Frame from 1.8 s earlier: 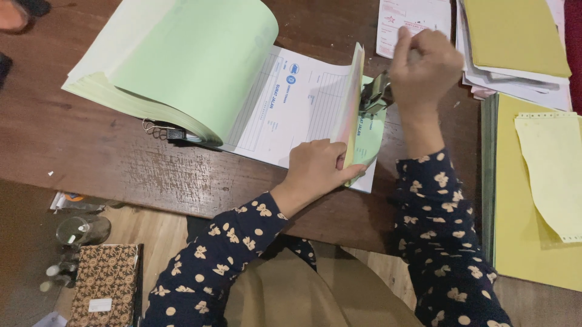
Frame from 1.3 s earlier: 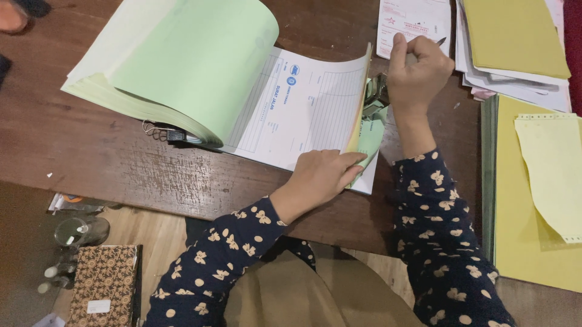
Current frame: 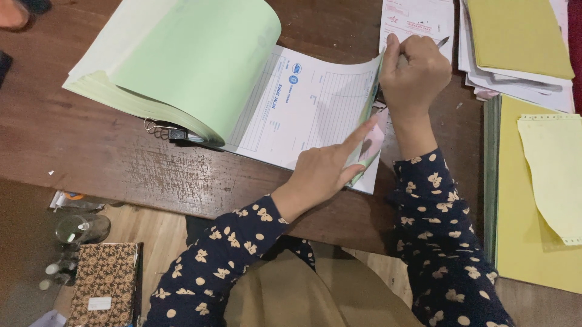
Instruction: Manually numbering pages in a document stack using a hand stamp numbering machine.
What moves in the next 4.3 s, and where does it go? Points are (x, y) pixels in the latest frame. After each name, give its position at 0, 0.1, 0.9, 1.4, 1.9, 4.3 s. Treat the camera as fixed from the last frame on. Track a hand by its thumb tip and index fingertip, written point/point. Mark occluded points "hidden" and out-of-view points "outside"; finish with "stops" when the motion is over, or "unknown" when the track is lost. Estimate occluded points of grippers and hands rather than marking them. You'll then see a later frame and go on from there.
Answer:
metal hand numbering stamp: (381, 98) (379, 103) (387, 90) (376, 96) (389, 95) (399, 82)
left hand: (365, 171)/(369, 123) (364, 169)/(364, 156) (365, 169)/(347, 168) (369, 178)/(339, 177) (365, 200)/(360, 174) unknown
right hand: (396, 36)/(400, 61) (390, 42)/(394, 67) (416, 25)/(413, 58) (397, 36)/(402, 62) (422, 35)/(421, 65) (428, 12)/(428, 49)

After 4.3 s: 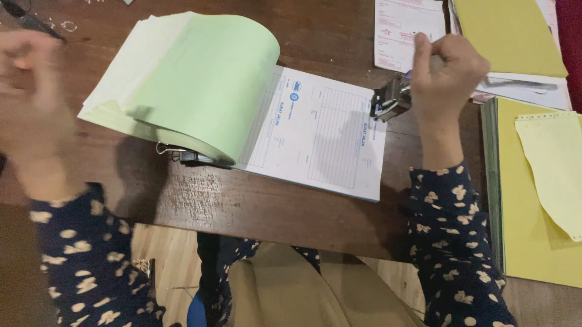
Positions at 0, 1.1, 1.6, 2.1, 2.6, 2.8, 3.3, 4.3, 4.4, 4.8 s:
metal hand numbering stamp: (398, 95) (432, 89) (381, 113) (395, 102) (397, 103) (383, 108) (381, 106) (408, 94) (389, 104) (386, 106)
right hand: (421, 30)/(424, 63) (481, 18)/(480, 62) (389, 52)/(398, 74) (423, 37)/(425, 70) (422, 39)/(425, 73) (408, 43)/(411, 74) (399, 50)/(408, 79) (443, 30)/(445, 63) (416, 39)/(418, 68) (409, 43)/(410, 71)

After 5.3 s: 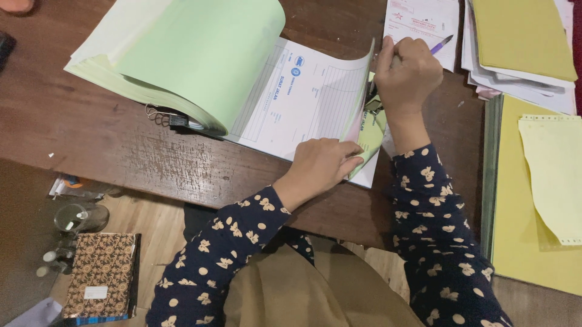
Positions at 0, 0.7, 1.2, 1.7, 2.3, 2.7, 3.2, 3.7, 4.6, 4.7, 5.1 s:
metal hand numbering stamp: (376, 97) (379, 98) (412, 75) (382, 88) (379, 90) (383, 94) (410, 85) (380, 95) (423, 88) (449, 93) (445, 112)
left hand: (359, 161)/(357, 149) (362, 159)/(357, 122) (362, 162)/(339, 162) (359, 160)/(347, 157) (360, 161)/(355, 154) (360, 165)/(353, 138) (369, 174)/(334, 168) (358, 164)/(330, 168) (363, 190)/(356, 166) (364, 177)/(360, 163) (274, 123)/(250, 123)
right hand: (393, 36)/(395, 62) (395, 33)/(400, 58) (461, 3)/(457, 47) (413, 21)/(409, 53) (401, 29)/(402, 56) (398, 30)/(403, 57) (456, 7)/(452, 50) (402, 30)/(405, 58) (481, 14)/(474, 53) (501, 22)/(500, 60) (468, 57)/(482, 68)

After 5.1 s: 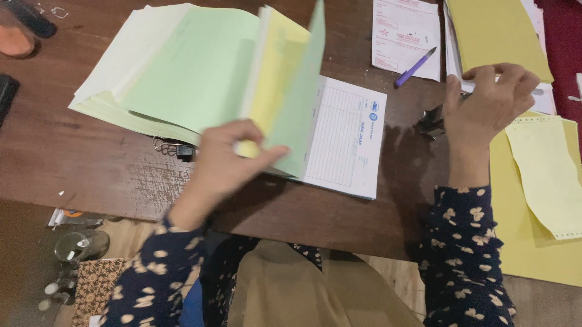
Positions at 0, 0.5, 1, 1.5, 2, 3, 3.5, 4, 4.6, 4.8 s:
metal hand numbering stamp: (436, 121) (454, 119) stops
clipped pad of multicoloured forms: (250, 107) (245, 111) (252, 121) (235, 114) (236, 109) (242, 113) (242, 113) (236, 114) stops
left hand: (281, 151)/(259, 151) (140, 87)/(141, 58) (179, 165)/(153, 101) (145, 119)/(93, 64) (101, 150)/(126, 153) (31, 42)/(2, 33) (87, 124)/(68, 109) (96, 125)/(59, 106) (314, 196)/(309, 194) (370, 211)/(340, 200)
right hand: (455, 75)/(468, 83) (369, 94)/(370, 88) (352, 100)/(355, 92) (211, 43)/(222, 13) (132, 28)/(177, 34) unknown

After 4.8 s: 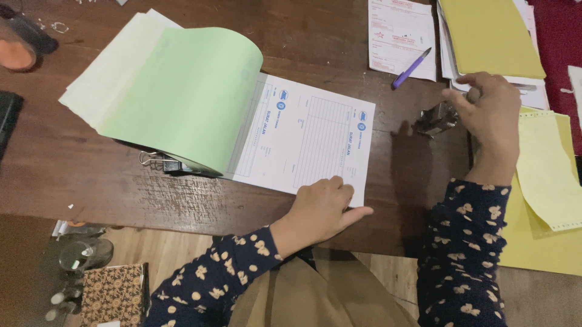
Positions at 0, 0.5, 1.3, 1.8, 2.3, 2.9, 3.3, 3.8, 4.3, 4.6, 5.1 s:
metal hand numbering stamp: (446, 115) (364, 116) (355, 118) (371, 112) (355, 117) (362, 122) (383, 105) (366, 112) (398, 101) (363, 120) (374, 108)
left hand: (370, 212)/(341, 201) (357, 192)/(357, 183) (354, 193)/(349, 188) (363, 200)/(335, 203) (353, 193)/(347, 190) (354, 195)/(353, 172) (356, 193)/(328, 195) (352, 192)/(351, 185) (360, 198)/(330, 199) (345, 189)/(356, 162) (354, 192)/(343, 191)
right hand: (449, 88)/(463, 83) (366, 72)/(380, 91) (358, 76)/(366, 93) (385, 61)/(390, 87) (361, 75)/(368, 94) (365, 75)/(370, 96) (402, 55)/(404, 84) (374, 65)/(380, 90) (434, 45)/(434, 78) (369, 68)/(378, 89) (395, 56)/(400, 84)

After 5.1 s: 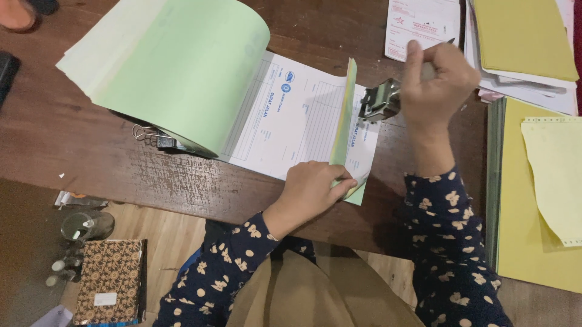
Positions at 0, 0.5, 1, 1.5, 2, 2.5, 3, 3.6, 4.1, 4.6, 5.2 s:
metal hand numbering stamp: (387, 99) (374, 107) (395, 97) (385, 101) (368, 111) (383, 101) (376, 105) (365, 103) (411, 85) (370, 106) (377, 102)
clipped pad of multicoloured forms: (230, 94) (231, 93) (232, 94) (232, 95) (232, 95) (232, 95) (239, 100) (244, 106) (240, 98) (240, 98) (240, 93)
left hand: (357, 185)/(345, 184) (359, 189)/(360, 162) (360, 189)/(329, 186) (359, 188)/(339, 184) (338, 182)/(355, 152) (351, 185)/(354, 177) (164, 94)/(146, 82) (217, 116)/(196, 66) (24, 15)/outside (98, 25)/(97, 34) (361, 178)/(361, 161)
right hand: (415, 40)/(417, 71) (384, 52)/(390, 76) (427, 38)/(425, 70) (415, 42)/(416, 74) (382, 56)/(387, 78) (415, 41)/(413, 71) (394, 45)/(400, 76) (368, 66)/(380, 66) (446, 10)/(451, 58) (382, 48)/(391, 72) (400, 36)/(405, 69)

